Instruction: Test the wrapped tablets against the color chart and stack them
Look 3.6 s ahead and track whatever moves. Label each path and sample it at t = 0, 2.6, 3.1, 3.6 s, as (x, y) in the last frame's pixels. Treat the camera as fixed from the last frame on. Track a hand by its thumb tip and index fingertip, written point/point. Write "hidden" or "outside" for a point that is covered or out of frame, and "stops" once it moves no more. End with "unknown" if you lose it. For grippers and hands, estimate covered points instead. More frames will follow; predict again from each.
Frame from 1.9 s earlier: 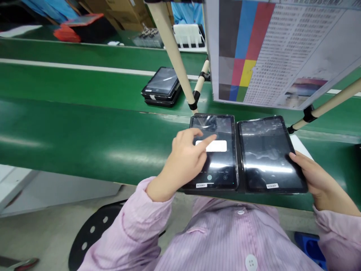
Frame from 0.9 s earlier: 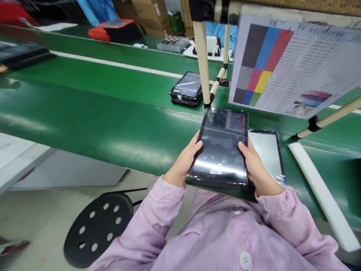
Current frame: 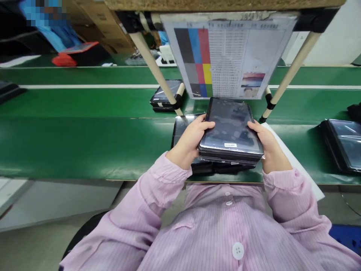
stack of wrapped black tablets: (165, 96) hidden (160, 98) (88, 129)

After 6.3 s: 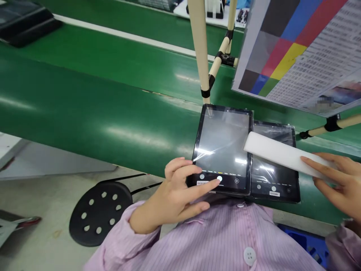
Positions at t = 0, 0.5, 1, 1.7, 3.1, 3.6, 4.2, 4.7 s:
wrapped black tablet: (223, 149) (223, 149) (223, 149) (223, 149) (212, 143) (222, 151) (275, 137) (277, 139)
long white foam strip: (293, 158) (294, 157) (295, 157) (334, 182) (337, 203) stops
left hand: (206, 201)/(218, 184) (170, 184)/(179, 161) (210, 205)/(225, 197) (273, 203)/(276, 192) (195, 171)/(179, 139) (200, 159)/(201, 147) (246, 202)/(214, 143) (249, 191)/(208, 150)

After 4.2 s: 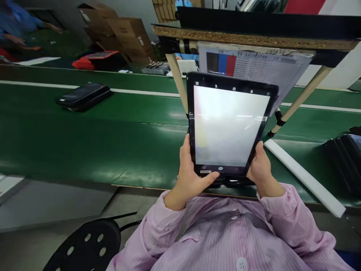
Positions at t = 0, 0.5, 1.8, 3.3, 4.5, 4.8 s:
wrapped black tablet: (228, 126) (231, 128) (209, 144) (185, 158) stops
wrapped black tablet: (244, 153) (244, 153) (244, 153) (247, 154) (237, 119) (233, 119)
left hand: (216, 170)/(188, 134) (224, 170)/(185, 138) (182, 152)/(178, 140) (178, 150)/(177, 145) (232, 171)/(191, 139) (232, 172)/(189, 140)
right hand: (257, 138)/(237, 137) (257, 140)/(238, 134) (258, 138)/(259, 101) (267, 161)/(267, 141) (266, 140)/(239, 132) (266, 141)/(238, 133)

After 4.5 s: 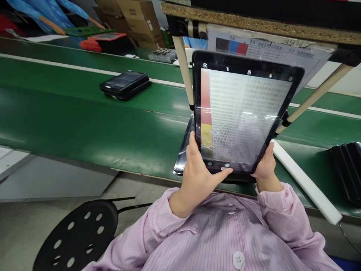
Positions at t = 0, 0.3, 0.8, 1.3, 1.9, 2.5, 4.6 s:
wrapped black tablet: (241, 114) (237, 115) (236, 119) (243, 151) (249, 156) (246, 151) (217, 144)
left hand: (231, 168)/(192, 131) (231, 168)/(191, 131) (216, 163)/(193, 133) (204, 151)/(203, 136) (233, 160)/(231, 138) (197, 143)/(201, 139) (178, 135)/(182, 131)
right hand: (270, 140)/(242, 128) (270, 140)/(241, 130) (272, 143)/(241, 136) (309, 153)/(312, 111) (279, 131)/(268, 129) (258, 150)/(249, 144) (237, 133)/(230, 133)

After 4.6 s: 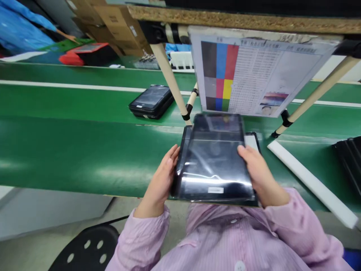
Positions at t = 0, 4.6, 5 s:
left hand: (172, 154)/(177, 145) (195, 176)/(211, 167) (190, 184)/(203, 176)
right hand: (237, 145)/(230, 144) (282, 145)/(273, 140) (284, 150)/(274, 144)

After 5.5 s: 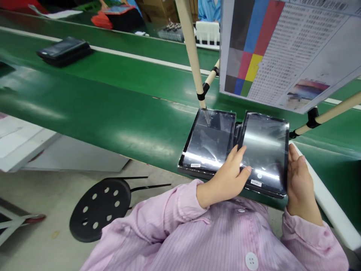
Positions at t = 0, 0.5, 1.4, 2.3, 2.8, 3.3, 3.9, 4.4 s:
wrapped black tablet: (263, 153) (230, 140) (206, 136) stops
long white foam strip: (327, 197) (327, 197) (318, 185) (281, 150) (275, 148) (270, 147) (320, 185) (318, 185)
left hand: (249, 166)/(247, 146) (201, 157)/(203, 138) (241, 191)/(255, 187) (189, 170)/(200, 162) (186, 167)/(196, 158) unknown

